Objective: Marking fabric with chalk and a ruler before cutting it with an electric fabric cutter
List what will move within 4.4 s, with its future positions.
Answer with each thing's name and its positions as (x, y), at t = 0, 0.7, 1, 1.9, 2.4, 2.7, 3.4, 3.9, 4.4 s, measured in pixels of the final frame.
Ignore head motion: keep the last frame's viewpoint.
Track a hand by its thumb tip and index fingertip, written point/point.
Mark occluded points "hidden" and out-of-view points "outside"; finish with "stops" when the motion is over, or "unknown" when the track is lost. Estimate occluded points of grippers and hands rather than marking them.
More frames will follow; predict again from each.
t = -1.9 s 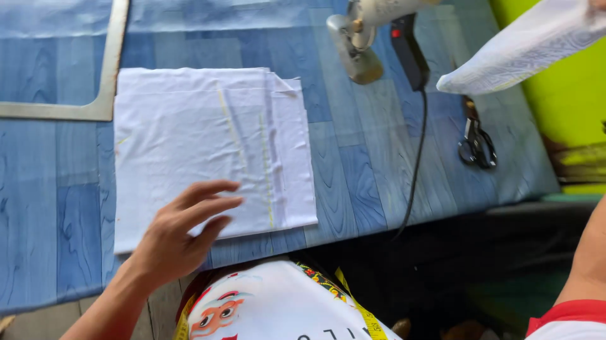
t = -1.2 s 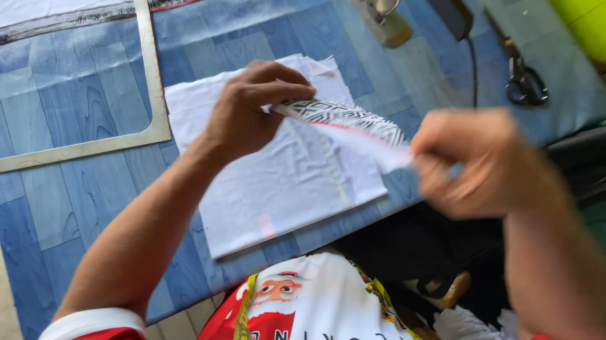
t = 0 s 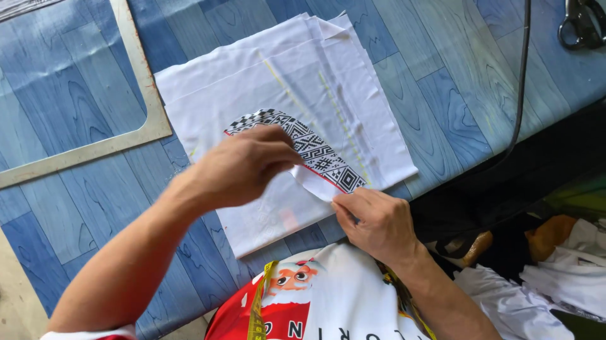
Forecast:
black-and-white patterned fabric piece: (308, 156) (318, 170) (310, 166) (332, 172) (333, 171) (331, 166) (314, 163) (313, 156) (309, 155)
left hand: (292, 156)/(300, 160) (324, 146)/(324, 140) (288, 111)/(289, 100) (350, 157)/(338, 155) (346, 158)/(336, 154) (341, 148)/(330, 147) (281, 124)/(276, 126) (283, 118)/(279, 122) (281, 119)/(277, 119)
right hand: (338, 199)/(339, 204) (360, 217)/(357, 207) (366, 216)/(362, 207) (370, 211)/(369, 190) (367, 209)/(368, 184) (357, 191)/(355, 169) (357, 190)/(356, 170) (362, 189)/(356, 169) (336, 158)/(329, 148)

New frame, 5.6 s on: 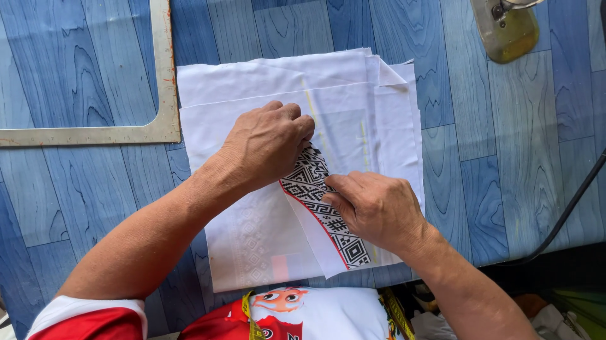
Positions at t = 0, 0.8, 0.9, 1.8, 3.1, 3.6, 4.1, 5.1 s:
black-and-white patterned fabric piece: (317, 203) (312, 187) (313, 187) (319, 191) (319, 194) (318, 190) (318, 192) (313, 217)
yellow tailor's chalk: hidden hidden hidden hidden (337, 106) (296, 100) (336, 74) hidden
left hand: (304, 142)/(300, 140) (300, 124)/(298, 122) (302, 124)/(299, 122) (303, 111)/(304, 94) (292, 134)/(288, 118) (293, 132)/(289, 119) (287, 133)/(290, 126) (253, 103)/(272, 88)
right hand: (326, 195)/(328, 183) (311, 199)/(320, 163) (310, 197)/(320, 161) (314, 167)/(313, 136) (339, 106)/(319, 82) (299, 94)/(290, 93) (345, 66)/(336, 67) (307, 199)/(313, 173)

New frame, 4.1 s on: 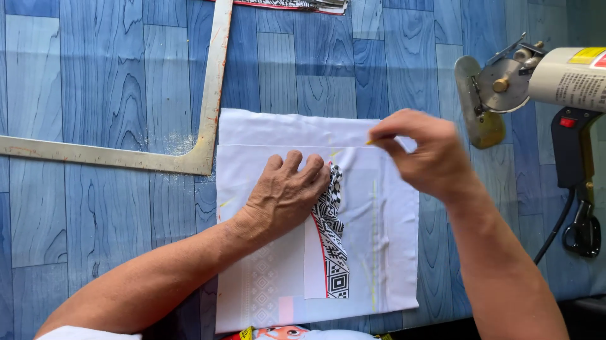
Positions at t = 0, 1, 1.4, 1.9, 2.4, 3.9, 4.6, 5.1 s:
black-and-white patterned fabric piece: (328, 236) (322, 260) (474, 281) (487, 238) stops
L-shaped metal ruler: (199, 161) (199, 161) (193, 162) (196, 154) (169, 155) (359, 159) stops
yellow tailor's chalk: (370, 142) hidden hidden hidden (450, 318) (435, 281) hidden hidden
left hand: (313, 181)/(317, 175) (285, 149)/(304, 139) (141, 163)/(154, 127) (131, 160)/(150, 151) (100, 170)/(130, 150) (160, 242)/(167, 206) (169, 224)/(179, 199) (163, 225)/(179, 200)
right hand: (378, 136)/(373, 137) (327, 244)/(333, 220) (527, 297)/(524, 305) (492, 277)/(497, 264) (448, 295)/(447, 286) (405, 269)/(412, 243) (395, 263)/(408, 244) (394, 261)/(407, 245)

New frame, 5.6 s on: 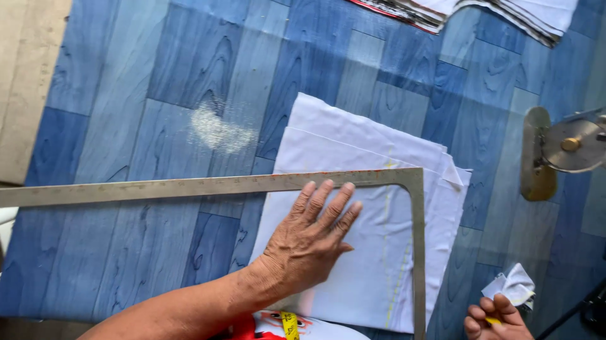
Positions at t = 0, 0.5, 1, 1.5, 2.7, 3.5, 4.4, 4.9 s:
L-shaped metal ruler: (410, 178) (411, 181) (282, 182) (279, 182) (357, 179) (290, 179) (401, 176) (413, 199)
yellow tailor's chalk: (492, 321) (447, 232) (296, 169) hidden (360, 160) (295, 167) (243, 131) (495, 321)
left hand: (350, 246)/(361, 206) (351, 244)/(345, 189) (347, 245)/(338, 181) (348, 245)/(342, 182) (351, 239)/(345, 186) (358, 239)/(348, 180) (355, 240)/(344, 189) (230, 216)/(226, 201)
right hand: (500, 315)/(496, 293) (444, 240)/(438, 233) (307, 167)/(300, 168) (294, 175)/(289, 174) (364, 163)/(360, 161) (302, 168)/(296, 167) (255, 133)/(256, 135) (506, 313)/(488, 321)

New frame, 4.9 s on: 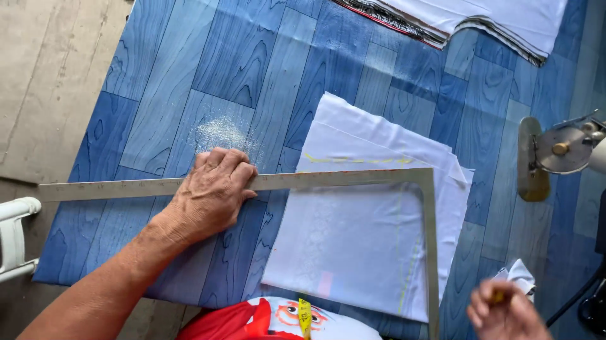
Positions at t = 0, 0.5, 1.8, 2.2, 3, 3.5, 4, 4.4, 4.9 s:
L-shaped metal ruler: (421, 178) (482, 153) (491, 89) (471, 102) (471, 102) (471, 102) (485, 62) outside outside
folded white fabric stack: (367, 212) (367, 212) (365, 219) (371, 213) (378, 205) (376, 204) (377, 214) stops
left hand: (255, 191)/(252, 177) (245, 145)/(248, 111) (381, 161)/(382, 142) (392, 143)/(390, 142) (405, 159)/(394, 167) (391, 136)/(401, 136) (404, 199)/(424, 178) (408, 199)/(426, 179) (409, 205)/(426, 186)
right hand: (507, 290)/(490, 299) outside (491, 101)/(478, 118) (423, 159)/(427, 144) (428, 182)/(434, 193) (450, 158)/(450, 147) (467, 132)/(477, 131) (539, 82)/(531, 89) outside

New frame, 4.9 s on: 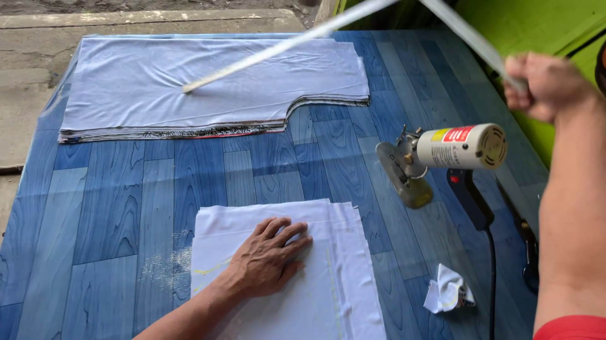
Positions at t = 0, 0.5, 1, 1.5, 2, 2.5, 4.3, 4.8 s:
L-shaped metal ruler: (383, 5) (411, 72) (411, 72) (411, 72) (411, 72) hidden hidden hidden
electric rotary fabric cutter: (445, 154) (445, 154) (445, 154) (428, 156) (523, 236) outside hidden hidden
left hand: (301, 265)/(310, 241) (301, 258)/(310, 236) (289, 237)/(303, 222) outside outside outside outside outside
right hand: (510, 66)/(513, 74) (484, 159)/(485, 159) (455, 199)/(453, 192) (439, 176)/(439, 173) (559, 303)/(536, 287) outside unknown

